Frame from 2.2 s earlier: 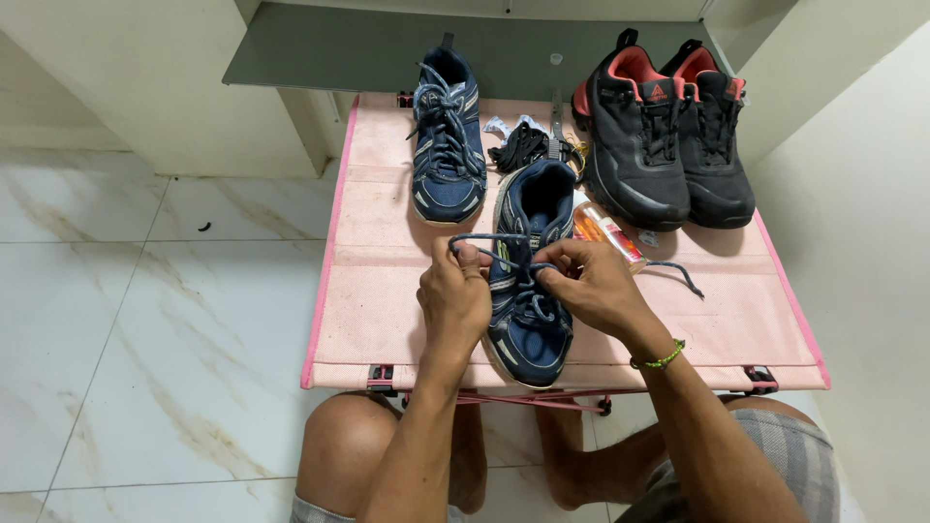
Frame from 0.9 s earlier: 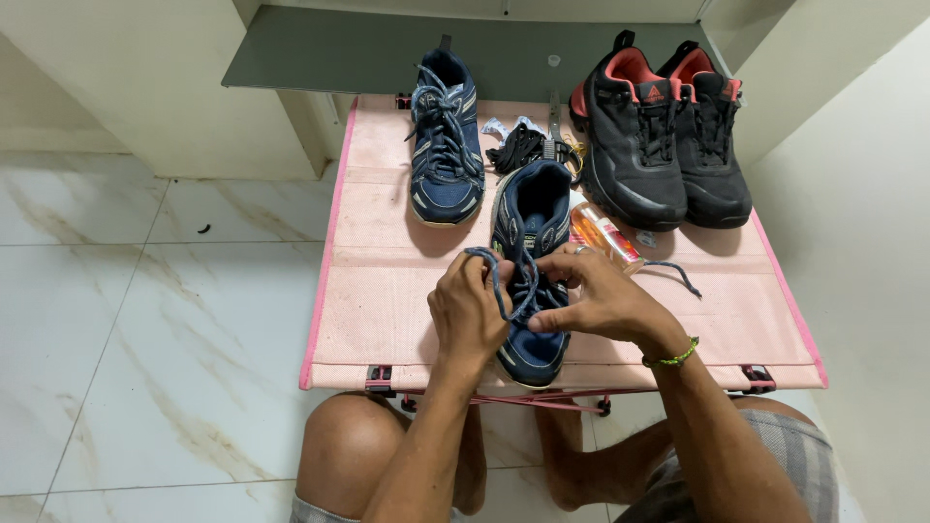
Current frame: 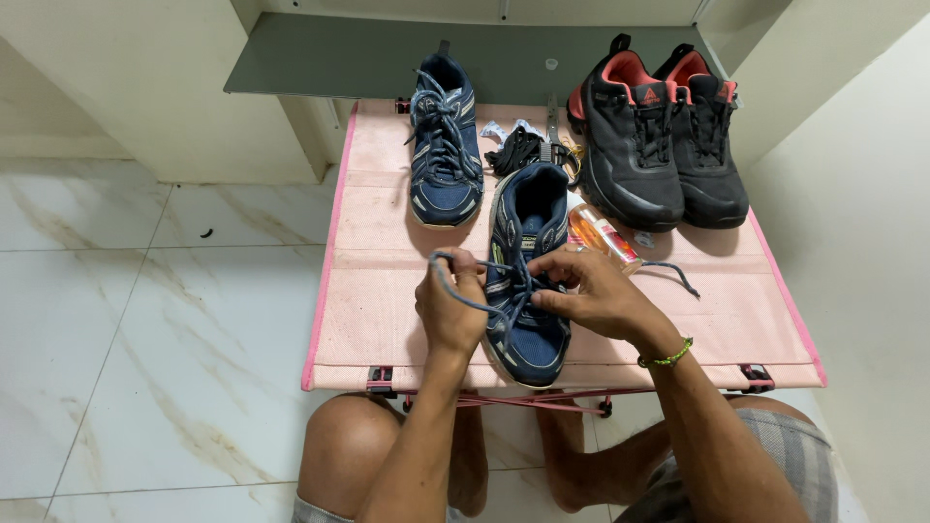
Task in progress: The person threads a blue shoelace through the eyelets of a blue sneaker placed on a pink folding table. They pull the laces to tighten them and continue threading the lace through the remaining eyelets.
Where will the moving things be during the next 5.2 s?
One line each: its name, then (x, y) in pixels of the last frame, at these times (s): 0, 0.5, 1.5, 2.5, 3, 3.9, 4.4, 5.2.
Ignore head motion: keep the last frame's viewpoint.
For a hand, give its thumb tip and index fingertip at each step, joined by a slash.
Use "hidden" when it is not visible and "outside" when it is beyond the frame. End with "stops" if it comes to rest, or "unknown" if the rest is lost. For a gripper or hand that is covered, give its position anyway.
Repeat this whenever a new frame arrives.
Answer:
blue shoelace: (501, 280) (498, 281) (502, 285) (523, 280) (525, 262) (535, 288) stops
left hand: (459, 248)/(473, 266) (447, 229)/(471, 259) (435, 246)/(456, 243) (493, 260)/(473, 289) (461, 232)/(472, 237) (541, 271)/(551, 260) (522, 263)/(535, 253) (533, 258)/(524, 255)
right hand: (531, 302)/(527, 272) (517, 277)/(521, 271) (536, 262)/(555, 222) (530, 278)/(518, 296) (569, 246)/(564, 253) (538, 258)/(521, 267) (556, 263)/(538, 250) (551, 255)/(574, 216)

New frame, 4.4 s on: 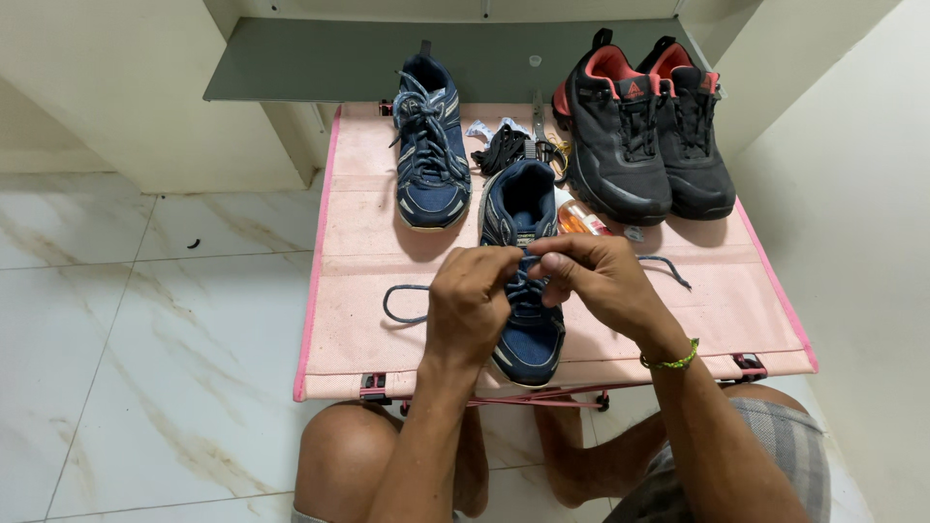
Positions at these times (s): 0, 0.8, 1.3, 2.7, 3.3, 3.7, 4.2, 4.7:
blue shoelace: (526, 279) (528, 282) (552, 277) (546, 279) (541, 274) (541, 275) (550, 281) (555, 287)
left hand: (511, 262)/(524, 252) (523, 257)/(514, 254) (547, 258)/(547, 254) (542, 251)/(541, 250) (529, 245)/(531, 241) (534, 249)/(535, 245) (545, 255)/(547, 248) (547, 246)/(548, 249)
right hand: (546, 261)/(528, 249) (541, 253)/(563, 213) (561, 255)/(571, 237) (548, 255)/(555, 239) (551, 265)/(551, 237) (547, 259)/(550, 238) (562, 245)/(558, 238) (559, 254)/(552, 241)

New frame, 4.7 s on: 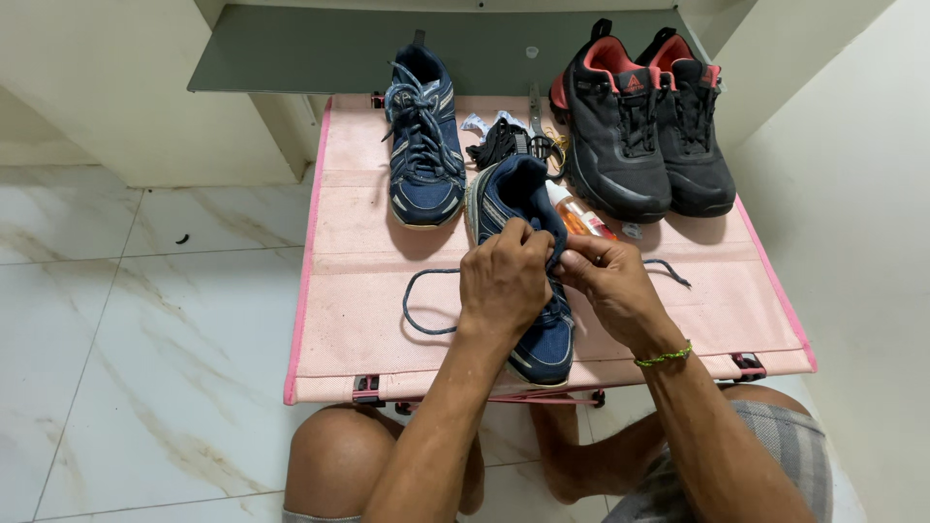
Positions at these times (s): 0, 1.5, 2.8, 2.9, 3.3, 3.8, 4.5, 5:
left hand: (545, 244)/(545, 247) (543, 243)/(533, 251) (544, 237)/(531, 249) (542, 237)/(532, 249) (536, 254)/(542, 222) (537, 257)/(538, 242) (534, 256)/(536, 239) (526, 262)/(530, 242)

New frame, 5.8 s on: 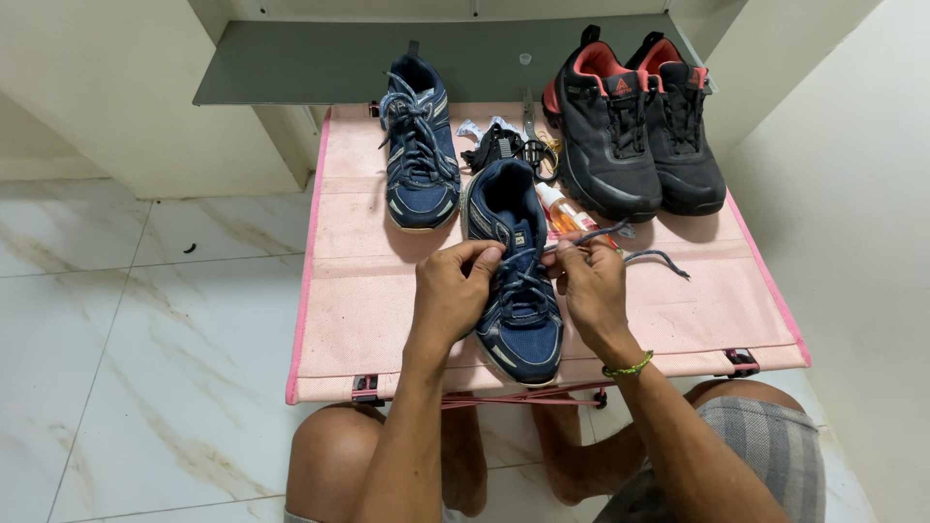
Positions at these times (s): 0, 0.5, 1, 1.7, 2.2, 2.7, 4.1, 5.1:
left hand: (496, 248)/(507, 246) (500, 269)/(493, 265) (511, 290)/(502, 274) (515, 280)/(509, 243) (515, 295)/(500, 230) (500, 278)/(495, 230) (510, 274)/(523, 246) (503, 274)/(519, 239)
right hand: (560, 241)/(556, 239) (551, 238)/(550, 239) (530, 255)/(544, 244) (566, 242)/(559, 243) (562, 242)/(556, 245) (535, 249)/(543, 236) (528, 253)/(547, 238) (556, 244)/(556, 243)

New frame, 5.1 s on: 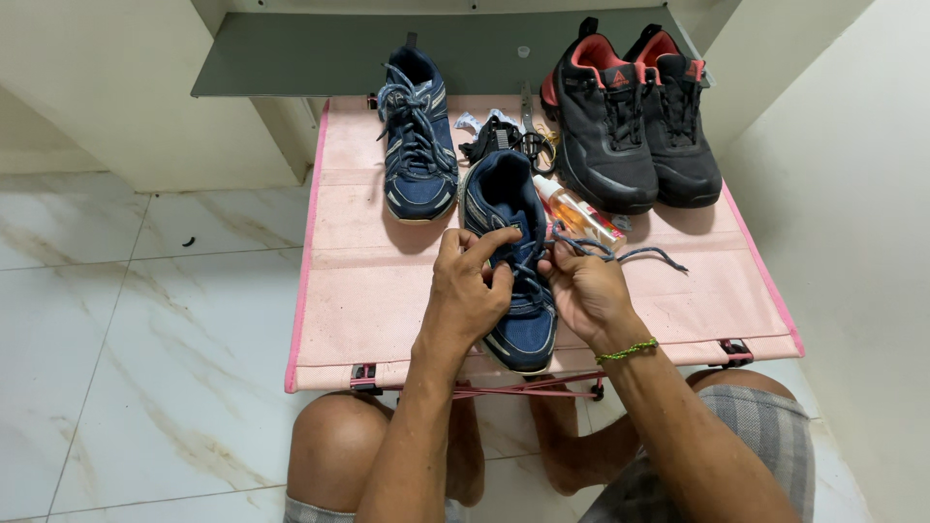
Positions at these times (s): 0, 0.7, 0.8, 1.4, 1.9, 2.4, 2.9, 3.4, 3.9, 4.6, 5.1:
blue shoelace: (532, 273) (527, 268) (528, 268) (526, 268) (520, 266) (523, 261) (530, 275) (522, 265) (521, 262) (520, 256) (527, 270)
left hand: (502, 265)/(518, 230) (496, 262)/(512, 229) (505, 262)/(519, 231) (528, 260)/(523, 256) (509, 250)/(510, 251) (508, 237)/(503, 235) (533, 256)/(522, 254) (515, 250)/(501, 253) (506, 253)/(509, 248) (499, 245)/(496, 247) (510, 236)/(493, 229)
right hand: (555, 236)/(555, 235) (544, 263)/(545, 269) (541, 258)/(546, 270) (530, 260)/(520, 256) (528, 254)/(522, 250) (538, 248)/(531, 237) (524, 254)/(519, 242) (536, 246)/(527, 237) (548, 249)/(538, 231) (575, 221)/(591, 202) (538, 235)/(549, 217)

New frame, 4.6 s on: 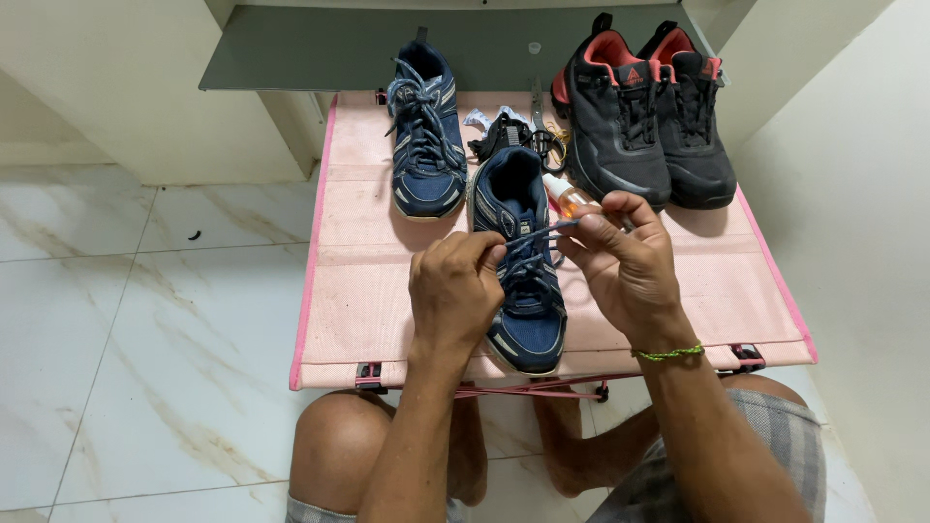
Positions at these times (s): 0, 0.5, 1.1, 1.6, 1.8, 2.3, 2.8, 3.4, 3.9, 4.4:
blue shoelace: (527, 254) (534, 268) (514, 280) (503, 286) (503, 287) (505, 287) (506, 287) (511, 293) (518, 298) (535, 317)
left hand: (506, 243)/(503, 245) (517, 234)/(500, 227) (497, 233)/(492, 226) (481, 248)/(473, 214) (482, 247)/(475, 218) (487, 248)/(483, 222) (485, 247)/(484, 220) (487, 246)/(485, 216) (492, 247)/(489, 220) (505, 250)/(507, 217)
right hand: (585, 219)/(601, 200) (546, 233)/(557, 215) (518, 229)/(514, 217) (508, 237)/(505, 233) (507, 237)/(505, 232) (503, 241)/(501, 236) (504, 242)/(510, 239) (505, 243)/(513, 241) (507, 238)/(509, 240) (516, 243)/(511, 240)

